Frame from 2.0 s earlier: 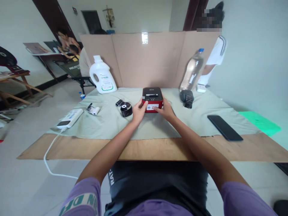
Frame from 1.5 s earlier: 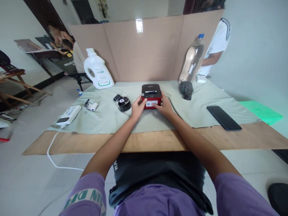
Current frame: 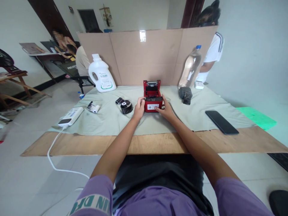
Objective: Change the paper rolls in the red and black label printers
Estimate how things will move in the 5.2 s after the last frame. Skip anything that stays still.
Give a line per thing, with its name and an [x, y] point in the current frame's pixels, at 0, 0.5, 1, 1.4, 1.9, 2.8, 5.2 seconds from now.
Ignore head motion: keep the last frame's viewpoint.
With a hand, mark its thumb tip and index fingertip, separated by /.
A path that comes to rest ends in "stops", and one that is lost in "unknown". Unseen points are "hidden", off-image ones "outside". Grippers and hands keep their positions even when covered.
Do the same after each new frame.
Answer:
red label printer: [153, 101] [153, 101] [153, 101] [153, 101] [151, 95] hidden [153, 99]
large black label roll: [126, 107] [126, 107] [126, 107] [126, 107] [126, 107] [127, 110] [151, 101]
small black label roll with white core: hidden hidden hidden hidden [114, 95] [112, 110] [112, 110]
right hand: [155, 108]/[162, 94] [160, 93]/[157, 90] [149, 94]/[147, 92] [152, 97]/[153, 96] [112, 97]/[113, 95] [131, 105]/[129, 102] unknown

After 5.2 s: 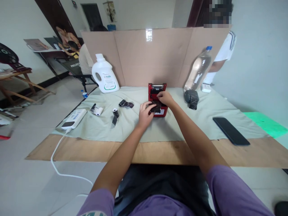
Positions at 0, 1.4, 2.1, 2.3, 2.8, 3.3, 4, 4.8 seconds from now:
left hand: [151, 111]/[156, 105] [151, 111]/[158, 106] [149, 112]/[158, 105] [149, 112]/[158, 105] [152, 111]/[159, 105] [150, 112]/[157, 106] [152, 109]/[153, 99] [152, 110]/[151, 99]

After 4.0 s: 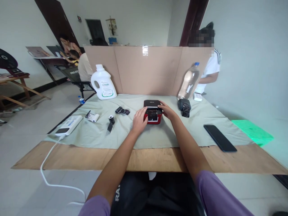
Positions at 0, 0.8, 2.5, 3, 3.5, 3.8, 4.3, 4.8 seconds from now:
red label printer: [153, 112] [152, 112] [147, 106] [110, 99] stops
black label printer: [184, 106] [184, 106] [184, 106] [184, 106] [184, 106] [184, 106] [184, 105] [177, 106]
left hand: [147, 116]/[147, 107] [147, 117]/[146, 107] [142, 115]/[139, 101] [107, 104]/[104, 97] [102, 96]/[99, 89] [126, 104]/[128, 98] [158, 131]/[158, 123] [158, 130]/[158, 123]
right hand: [158, 106]/[158, 100] [159, 108]/[157, 108] [153, 104]/[148, 102] [114, 95]/[114, 92] [122, 98]/[121, 98] [153, 109]/[152, 108] [182, 107]/[188, 104] [174, 107]/[181, 103]

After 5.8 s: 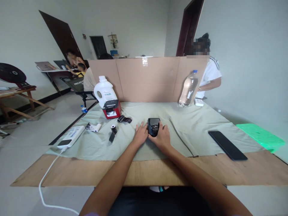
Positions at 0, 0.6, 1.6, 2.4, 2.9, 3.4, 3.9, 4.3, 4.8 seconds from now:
right hand: [150, 134]/[160, 122] [150, 135]/[159, 122] [160, 125]/[160, 122] [160, 126]/[159, 123] [159, 126]/[159, 123] [161, 124]/[158, 125] [161, 124]/[158, 125] [160, 120]/[157, 117] [156, 127]/[153, 124]

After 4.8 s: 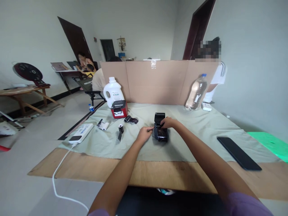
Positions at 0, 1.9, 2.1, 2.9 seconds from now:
small black paper roll: [160, 125] [146, 119] stops
left hand: [151, 131]/[154, 127] [146, 122]/[144, 115] [145, 121]/[143, 117] [146, 122]/[140, 114]
right hand: [162, 129]/[159, 126] [147, 114]/[151, 121] [149, 115]/[151, 120] [147, 118]/[146, 118]

